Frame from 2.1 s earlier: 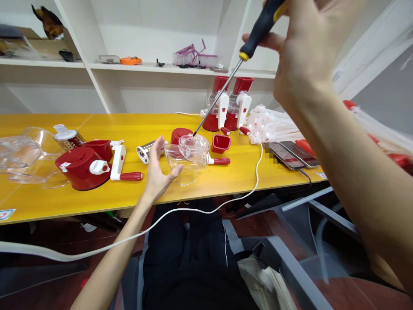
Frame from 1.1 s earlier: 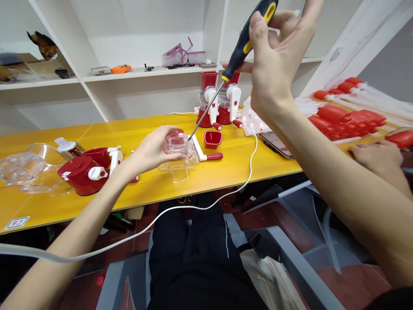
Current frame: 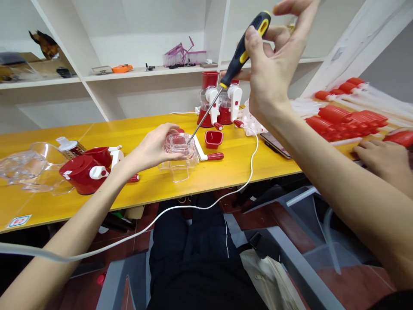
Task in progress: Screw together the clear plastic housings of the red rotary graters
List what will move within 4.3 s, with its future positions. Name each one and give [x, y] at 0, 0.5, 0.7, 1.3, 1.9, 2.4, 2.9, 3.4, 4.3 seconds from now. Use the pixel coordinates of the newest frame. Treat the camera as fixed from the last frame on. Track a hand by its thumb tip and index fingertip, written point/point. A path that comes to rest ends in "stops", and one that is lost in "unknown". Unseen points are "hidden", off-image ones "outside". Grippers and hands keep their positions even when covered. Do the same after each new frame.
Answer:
left hand: [186, 156]/[181, 132] [186, 157]/[182, 130] [183, 156]/[180, 129] [175, 145]/[176, 131] [178, 150]/[178, 134] [181, 152]/[179, 137] [180, 159]/[178, 138] [179, 159]/[177, 137] [186, 152]/[182, 136]
right hand: [251, 32]/[265, 25] [252, 29]/[271, 21] [253, 36]/[272, 28] [255, 39]/[271, 34] [259, 36]/[276, 31] [255, 42]/[271, 37] [252, 41]/[271, 33] [254, 46]/[269, 41] [255, 43]/[266, 44]

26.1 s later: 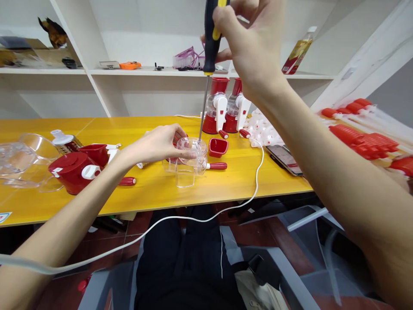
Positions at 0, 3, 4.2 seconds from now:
black and yellow screwdriver: [209, 70] [241, 79] [240, 93]
left hand: [194, 154]/[185, 141] [189, 165]/[192, 141] [188, 163]/[189, 141]
right hand: [220, 17]/outside [263, 13]/outside [257, 59]/[266, 50]

